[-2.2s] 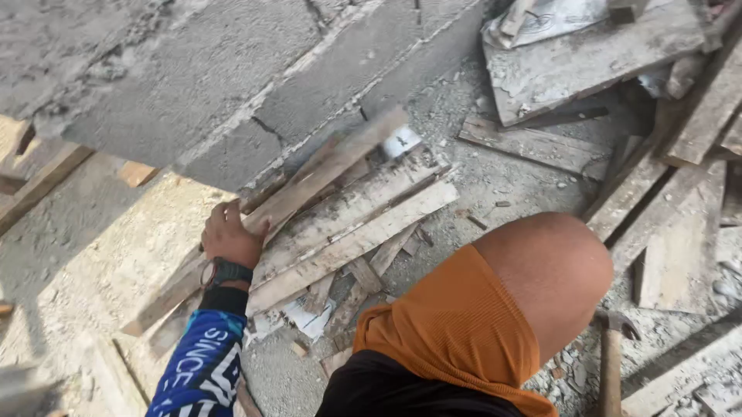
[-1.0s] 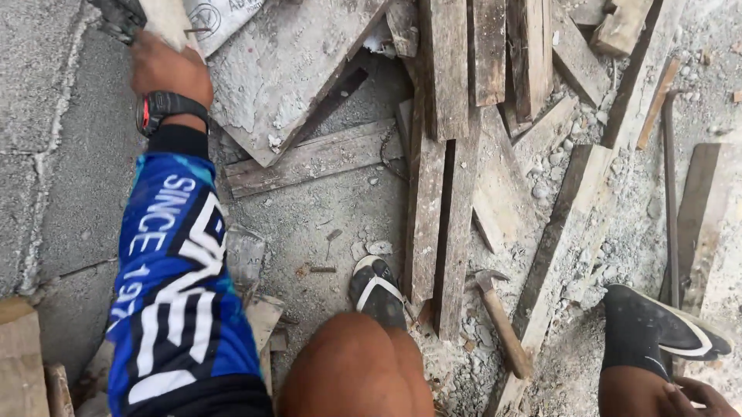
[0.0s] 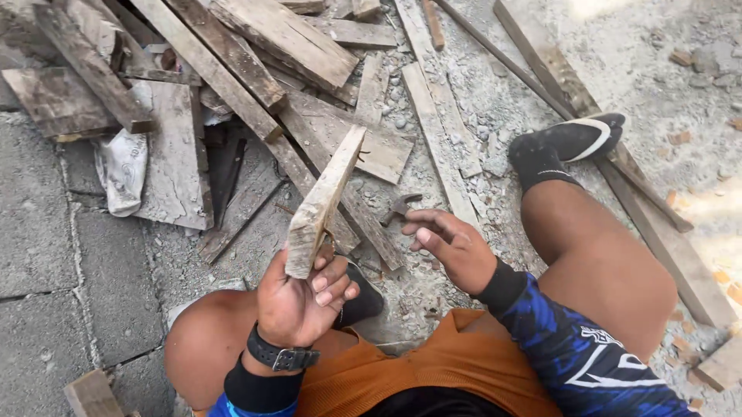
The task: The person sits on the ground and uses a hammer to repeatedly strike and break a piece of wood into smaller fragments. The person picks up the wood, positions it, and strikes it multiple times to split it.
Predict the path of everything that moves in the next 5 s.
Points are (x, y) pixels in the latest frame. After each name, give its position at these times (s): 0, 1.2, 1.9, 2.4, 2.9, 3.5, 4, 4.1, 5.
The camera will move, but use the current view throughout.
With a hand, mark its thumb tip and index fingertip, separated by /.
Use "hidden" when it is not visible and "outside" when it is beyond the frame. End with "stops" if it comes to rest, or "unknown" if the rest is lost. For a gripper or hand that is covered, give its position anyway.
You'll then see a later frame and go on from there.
short pale plank with nails: (327, 197) (246, 121) (260, 105) (348, 100) (294, 68) (429, 137) (433, 138) (429, 132) (435, 137)
claw hammer with wooden handle: (415, 220) (434, 215) (438, 215) (471, 203) (424, 233) (505, 241) (493, 229) (497, 218) (481, 206)
left hand: (284, 238)/(312, 261) (254, 115)/(247, 110) (269, 109)/(251, 100) (369, 87)/(347, 57) (319, 64)/(289, 38) (444, 143)/(413, 126) (449, 131)/(421, 131) (449, 133)/(420, 133) (458, 174)/(443, 168)
right hand: (419, 232)/(407, 218) (457, 242)/(466, 225) (457, 240)/(460, 227) (477, 234)/(492, 224) (428, 257)/(426, 257) (480, 271)/(490, 264) (480, 247)/(490, 245) (485, 246)/(492, 245) (484, 216)/(478, 237)

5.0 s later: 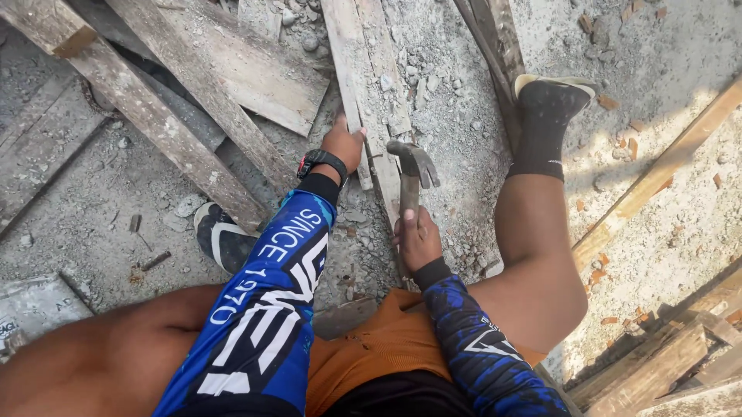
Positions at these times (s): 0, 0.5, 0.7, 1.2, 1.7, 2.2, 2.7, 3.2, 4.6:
short pale plank with nails: (350, 87) (343, 91) (349, 83) (344, 78) (345, 65) (365, 108) (378, 67) (343, 101) (363, 116)
claw hammer with wooden handle: (409, 197) (409, 197) (393, 196) (435, 194) (443, 203) (418, 214) (402, 203) (402, 214) (398, 211)
left hand: (363, 125)/(341, 111) (361, 90)/(338, 118) (355, 82)/(339, 114) (364, 128)/(352, 135) (345, 136)/(336, 125) (341, 145)/(355, 131) (331, 114)/(388, 123) (360, 100)/(337, 63) (371, 118)/(338, 62)
right hand: (410, 207)/(398, 224) (405, 208)/(400, 222) (392, 204)/(393, 224) (439, 205)/(419, 219) (454, 208)/(427, 217) (423, 199)/(406, 215) (396, 192)/(388, 206) (392, 205)/(386, 212) (383, 216)/(386, 221)

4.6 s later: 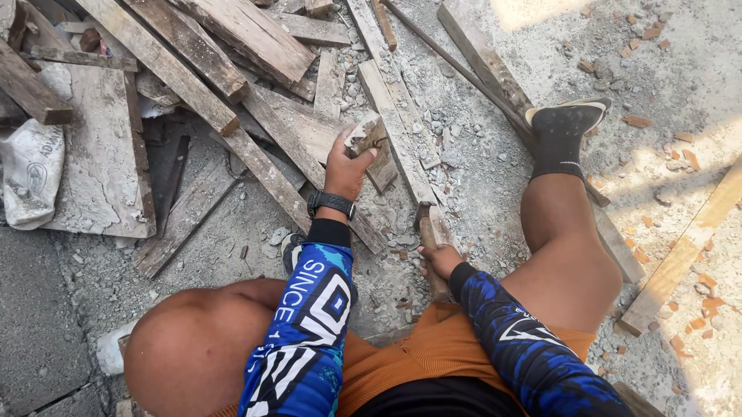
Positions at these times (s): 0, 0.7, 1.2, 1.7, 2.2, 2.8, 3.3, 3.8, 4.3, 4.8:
short pale plank with nails: (371, 148) (374, 137) (385, 143) (372, 144) (377, 155) (388, 144) (392, 155) (383, 141) (384, 146) (382, 170)
claw hammer with wooden handle: (432, 243) (426, 243) (425, 244) (443, 241) (456, 201) (437, 212) (430, 219) (423, 216) (435, 211) (474, 211)
left hand: (374, 146)/(352, 120) (380, 132)/(373, 109) (400, 125)/(373, 119) (378, 116)/(348, 111) (384, 127)/(375, 124) (375, 106)/(385, 125) (382, 114)/(382, 126) (395, 98)/(398, 119) (401, 116)/(381, 126) (318, 133)/(330, 139)
right hand: (418, 248)/(424, 255) (419, 254)/(427, 254) (426, 263)/(434, 255) (436, 254)/(440, 253) (448, 217)/(447, 215) (422, 236)/(425, 234) (423, 242)/(428, 236) (422, 240)/(428, 237) (431, 238)/(438, 237) (453, 228)/(457, 229)

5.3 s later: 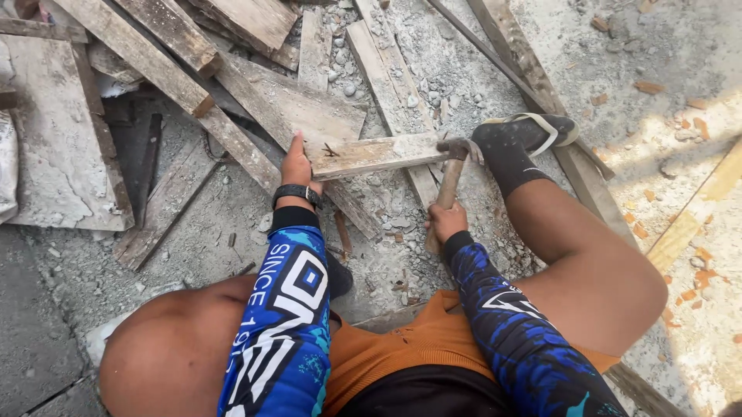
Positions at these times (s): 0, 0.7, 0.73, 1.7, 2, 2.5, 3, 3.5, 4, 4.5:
short pale plank with nails: (377, 154) (384, 170) (382, 168) (415, 132) (392, 161) (391, 161) (391, 164) (392, 157) (388, 160) (383, 157)
claw hammer with wooden handle: (449, 188) (482, 200) (481, 203) (481, 216) (470, 211) (471, 152) (500, 136) (511, 143) (479, 155) (463, 166)
left hand: (294, 128)/(305, 138) (395, 188)/(388, 148) (393, 186)/(389, 147) (429, 146)/(399, 123) (420, 166)/(402, 124) (416, 171)/(397, 129) (413, 168)/(395, 131) (412, 165)/(396, 131) stops
right hand: (429, 209)/(434, 208) (457, 211)/(459, 215) (461, 213)/(462, 219) (458, 229)/(459, 232) (450, 226)/(453, 231) (458, 182)/(466, 181) (472, 165)/(484, 167) (474, 170)/(482, 171) (467, 180)/(470, 182) (458, 193)/(461, 195)

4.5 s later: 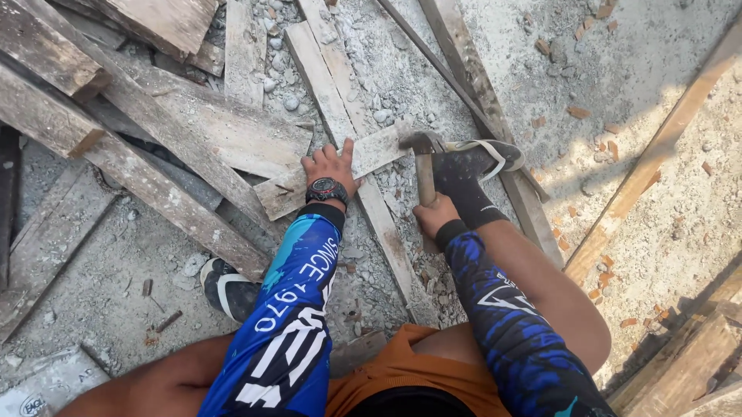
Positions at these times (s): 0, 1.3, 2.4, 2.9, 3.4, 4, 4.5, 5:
short pale plank with nails: (336, 169) (371, 97) (263, 190) (260, 227) (274, 202) (295, 179) (319, 163) (331, 178)
claw hammer with wooden handle: (425, 182) (538, 260) outside (594, 273) (600, 274) (595, 273) (583, 263) (579, 260)
left hand: (364, 179)/(347, 140) (368, 153)/(335, 112) (290, 190)/(273, 177) (280, 246)/(266, 176) (296, 221)/(278, 170) (279, 162)/(267, 155) (328, 263)/(287, 268) (272, 203)/(248, 205)
right hand: (421, 212)/(423, 213) (497, 291)/(496, 289) (691, 397)/(694, 388) (599, 296)/(582, 289) (604, 292)/(586, 283) (598, 290)/(580, 281) (585, 278)/(568, 269) (580, 277)/(565, 267)

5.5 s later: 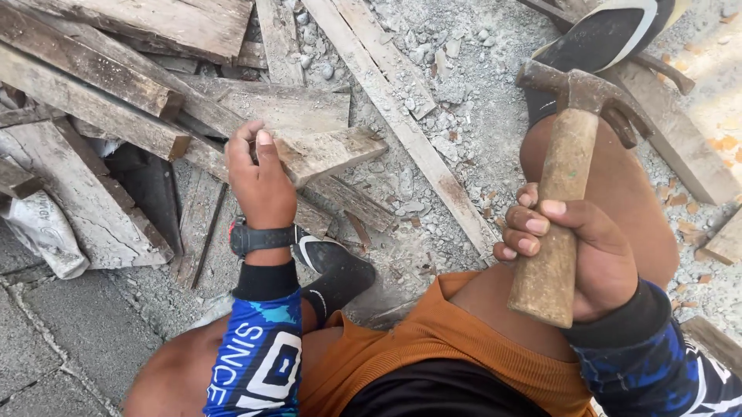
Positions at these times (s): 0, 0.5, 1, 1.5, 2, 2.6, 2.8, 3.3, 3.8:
short pale plank with nails: (321, 154) (373, 169) (362, 164) (364, 157) (354, 158) (352, 167) (345, 158) (352, 164) (330, 181)
claw hammer with wooden handle: (562, 185) (551, 193) (560, 199) (548, 182) (446, 161) (443, 154) (420, 156) (436, 172) (446, 155)
left hand: (268, 136)/(263, 124) (397, 222)/(387, 161) (363, 164)/(318, 113) (373, 155)/(333, 121) (368, 162)/(337, 133) (364, 162)/(335, 136) (363, 159)/(336, 133) (363, 162)/(333, 138) (305, 186)/(249, 142)
right hand: (552, 211)/(534, 199) (542, 211)/(525, 201) (551, 217)/(532, 207) (502, 247)/(503, 221) (442, 201)/(452, 186) (430, 185)/(442, 172) (428, 192)/(438, 177) (443, 203)/(452, 189) (442, 189)/(449, 178)

